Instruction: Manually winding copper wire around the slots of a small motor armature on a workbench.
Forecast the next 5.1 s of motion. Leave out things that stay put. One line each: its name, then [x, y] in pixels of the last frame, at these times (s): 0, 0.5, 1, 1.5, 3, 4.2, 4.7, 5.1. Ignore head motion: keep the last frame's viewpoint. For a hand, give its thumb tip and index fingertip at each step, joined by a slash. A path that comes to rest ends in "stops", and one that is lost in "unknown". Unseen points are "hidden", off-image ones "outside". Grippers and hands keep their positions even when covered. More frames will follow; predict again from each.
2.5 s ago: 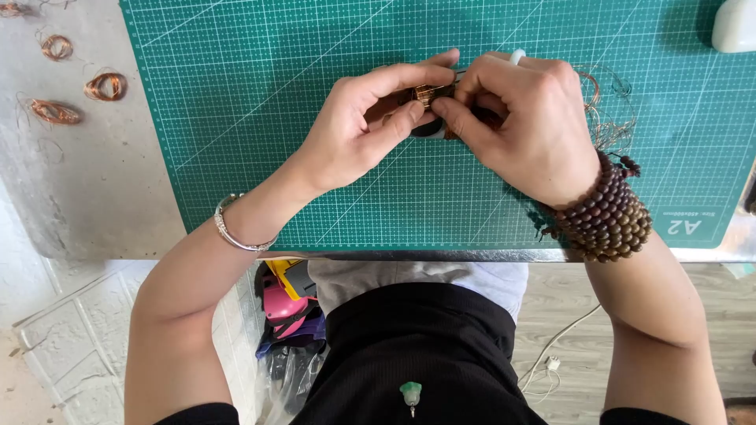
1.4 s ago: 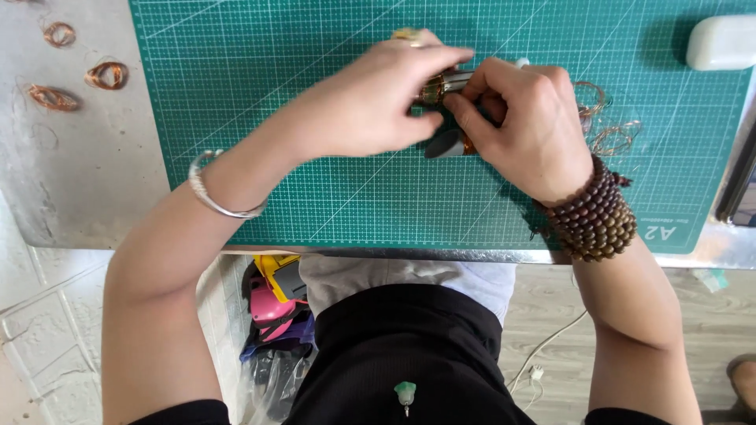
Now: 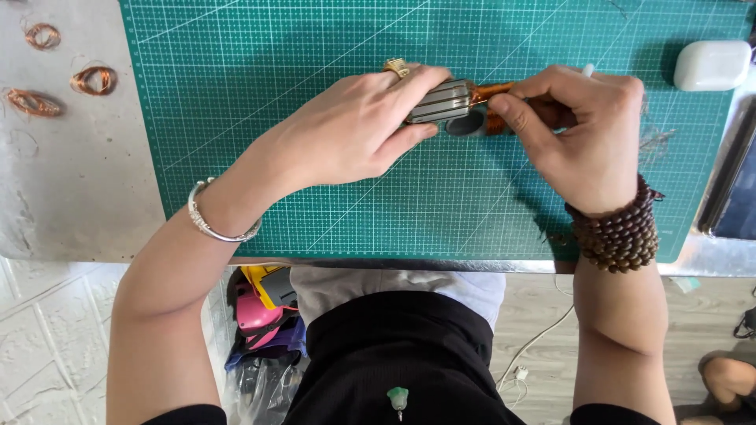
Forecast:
small motor armature with copper-colored shaft: [442, 103] [433, 134] [464, 92] [466, 97] [403, 128] [420, 160] [403, 147] [400, 134]
gray tube spool wound with copper wire: [502, 122] [511, 100] [560, 39] [493, 158] [524, 106] [512, 132] [506, 120] [500, 120]
left hand: [430, 131]/[445, 85] [422, 161]/[450, 129] [466, 127]/[478, 72] [475, 117]/[496, 70] [442, 124]/[431, 132] [462, 161]/[444, 172] [445, 143]/[436, 158] [439, 122]/[425, 145]
right hand: [493, 91]/[507, 101] [519, 117]/[519, 118] [510, 100]/[510, 106] [482, 126]/[486, 127] [489, 146]/[524, 68] [516, 152]/[506, 91] [537, 130]/[507, 83] [521, 133]/[501, 85]

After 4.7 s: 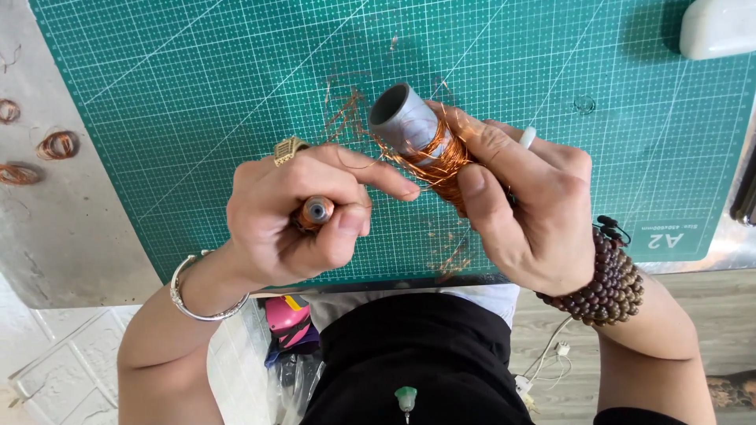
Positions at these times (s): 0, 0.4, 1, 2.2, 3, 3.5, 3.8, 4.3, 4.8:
small motor armature with copper-colored shaft: [312, 215] [305, 202] [307, 166] [369, 178] [373, 186] [382, 214] [308, 192] [286, 138] [316, 219]
gray tube spool wound with copper wire: [439, 157] [434, 156] [441, 128] [557, 27] [557, 36] [519, 42] [418, 98] [412, 130] [435, 153]
left hand: [358, 205]/[356, 217] [348, 182]/[341, 205] [345, 153]/[343, 162] [374, 147]/[413, 163] [373, 165]/[418, 166] [384, 212]/[398, 190] [267, 210]/[333, 116] [334, 126]/[315, 125] [377, 193]/[343, 204]
right hand: [469, 172]/[442, 109] [454, 174]/[436, 111] [449, 147]/[439, 93] [556, 27]/[557, 13] [555, 28]/[563, 32] [512, 30]/[514, 38] [427, 106]/[420, 53] [417, 144]/[406, 85] [445, 200]/[425, 97]

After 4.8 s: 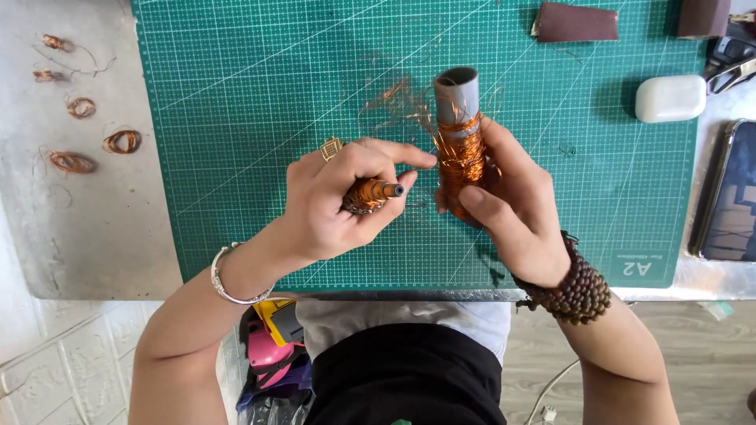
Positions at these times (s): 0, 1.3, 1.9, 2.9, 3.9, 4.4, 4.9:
small motor armature with copper-colored shaft: [364, 196] [380, 201] [374, 194] [381, 194] [387, 151] [383, 144] [382, 144]
gray tube spool wound with copper wire: [461, 153] [443, 178] [439, 162] [430, 166] [420, 158] stops
left hand: [414, 181]/[389, 184] [417, 197]/[418, 189] [421, 190]/[411, 181] [415, 182]/[415, 182] [416, 145]/[410, 133] [414, 137]/[407, 128] [412, 143]/[402, 145]
right hand: [468, 187]/[455, 115] [459, 184]/[457, 137] [461, 198]/[489, 176] [464, 164]/[460, 174] [435, 151]/[439, 147] [439, 151]/[441, 145] [422, 165]/[434, 146]

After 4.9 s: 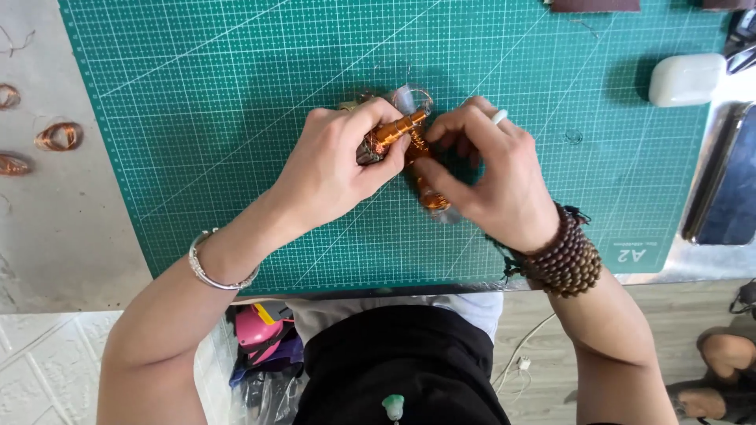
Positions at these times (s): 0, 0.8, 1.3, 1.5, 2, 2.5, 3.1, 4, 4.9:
small motor armature with copper-colored shaft: [377, 142] [382, 144] [378, 139] [376, 139] [374, 140] [380, 149] [387, 152] [403, 168] [359, 148]
gray tube spool wound with copper wire: [422, 159] [419, 169] [415, 162] [413, 159] [419, 152] [436, 141] [431, 158] [439, 165] [463, 148]
left hand: [411, 140]/[399, 142] [418, 142]/[403, 146] [412, 132]/[396, 141] [412, 130]/[393, 139] [411, 134]/[391, 139] [418, 143]/[412, 143] [435, 165]/[419, 132] [413, 174]/[407, 145] [400, 156]/[387, 154]
right hand: [421, 163]/[435, 141] [427, 151]/[431, 147] [438, 142]/[436, 141] [426, 160]/[433, 144] [433, 157]/[441, 147] [442, 152]/[450, 138] [442, 149]/[437, 141] [430, 180]/[431, 116] [460, 177]/[449, 118]

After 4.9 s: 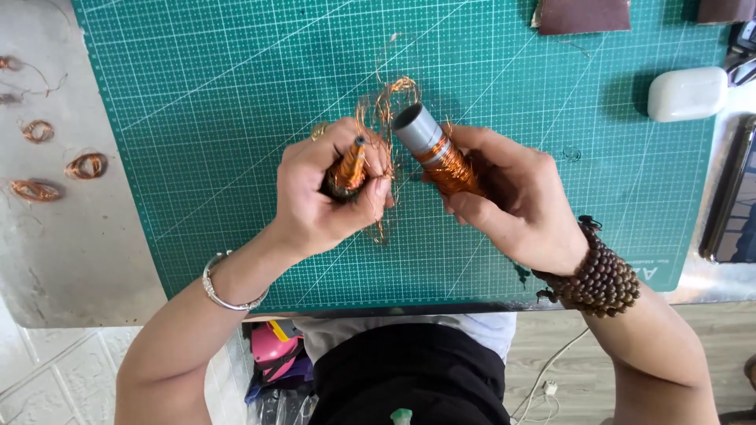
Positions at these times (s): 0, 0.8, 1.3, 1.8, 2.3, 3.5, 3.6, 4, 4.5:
small motor armature with copper-colored shaft: [347, 172] [338, 145] [341, 158] [334, 169] [343, 184] [363, 197] [365, 200] [362, 205] [346, 186]
gray tube spool wound with copper wire: [451, 169] [511, 203] [523, 159] [536, 173] [518, 178] [423, 145] [423, 145] [451, 173] [437, 187]
left hand: [387, 179]/[375, 177] [374, 159]/[370, 151] [385, 169]/[381, 160] [383, 168]/[390, 161] [390, 180]/[388, 176] [409, 191]/[403, 180] [412, 196]/[413, 181] [408, 198]/[398, 191] [394, 182]/[393, 180]
right hand: [450, 198]/[438, 140] [481, 230]/[447, 193] [519, 173]/[476, 134] [501, 190]/[508, 168] [468, 205]/[473, 173] [443, 184]/[445, 179] [443, 181]/[454, 179] [462, 168]/[465, 175] [458, 176]/[455, 181]

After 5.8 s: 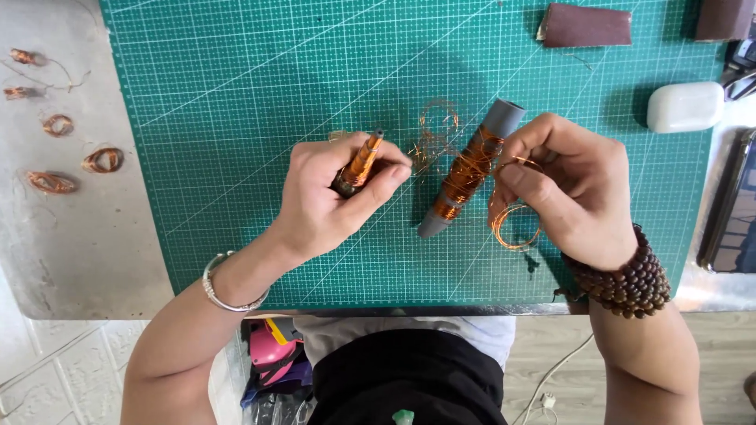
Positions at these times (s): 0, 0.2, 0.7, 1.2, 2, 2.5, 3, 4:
small motor armature with copper-colored shaft: [354, 172] [341, 174] [315, 164] [267, 151] [248, 140] [248, 139] [187, 101] [181, 100]
gray tube spool wound with copper wire: [470, 169] [469, 168] [472, 177] [501, 150] [498, 144] [480, 148] [466, 153] [463, 149]
left hand: [402, 168]/[405, 173] [388, 166]/[394, 184] [363, 164]/[373, 170] [318, 139]/[325, 158] [284, 122]/[292, 130] [288, 123]/[298, 134] [203, 65]/[210, 79] [207, 65]/[216, 83]
right hand: [504, 164]/[503, 170] [500, 168]/[505, 176] [509, 153]/[508, 163] [549, 139]/[545, 147] [543, 124]/[544, 126] [504, 124]/[506, 116] [518, 158]/[518, 152] [490, 146]/[488, 137]

